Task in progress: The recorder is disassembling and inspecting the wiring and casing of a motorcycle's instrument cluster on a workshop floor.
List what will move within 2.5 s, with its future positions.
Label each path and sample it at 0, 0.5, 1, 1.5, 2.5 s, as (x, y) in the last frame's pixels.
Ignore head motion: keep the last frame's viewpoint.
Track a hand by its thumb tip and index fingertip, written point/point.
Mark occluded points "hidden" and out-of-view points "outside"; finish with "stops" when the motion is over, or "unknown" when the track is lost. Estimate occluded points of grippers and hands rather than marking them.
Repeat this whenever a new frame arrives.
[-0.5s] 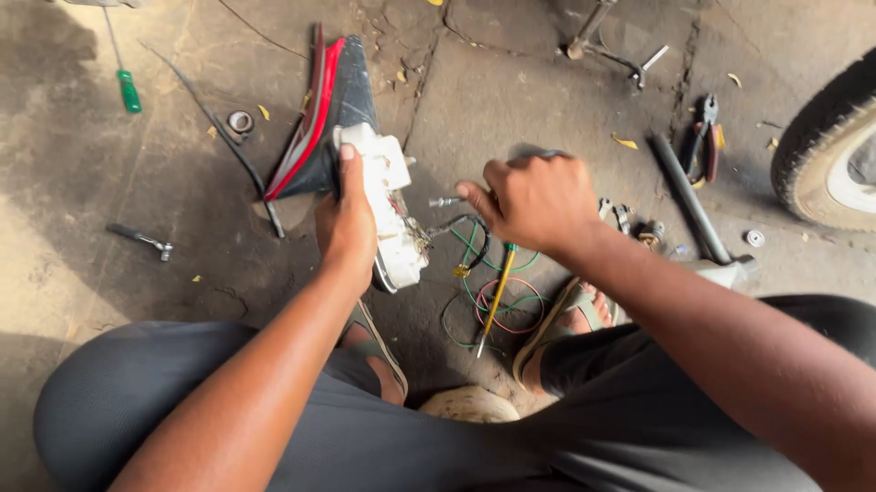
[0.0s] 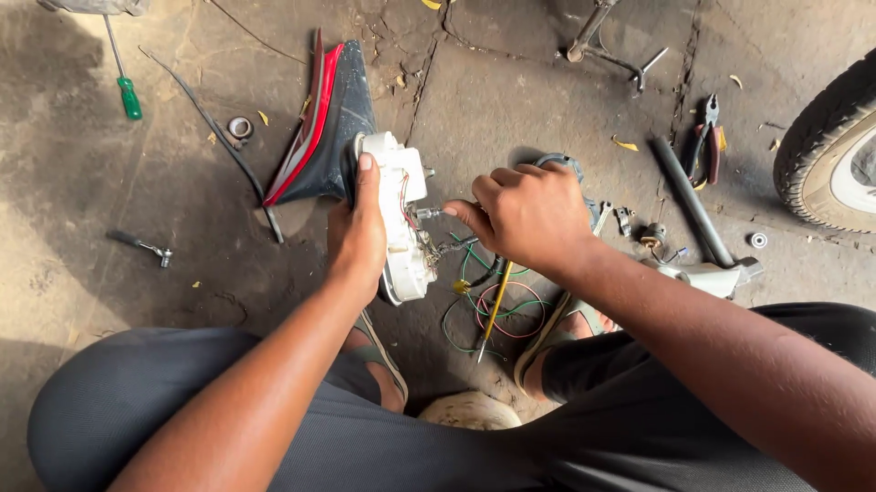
white instrument cluster: (398, 219) (401, 229) (404, 229) (405, 225) (377, 206)
metal socket driver: (452, 210) (449, 202) (456, 212) (458, 214) (494, 164)
left hand: (367, 157)/(399, 185) (354, 163)/(394, 188) (367, 163)/(398, 195) (376, 168)/(403, 200) (327, 174)/(374, 155)
right hand: (449, 209)/(492, 201) (454, 213)/(468, 193) (439, 229)/(491, 202) (438, 230)/(495, 215) (511, 197)/(504, 171)

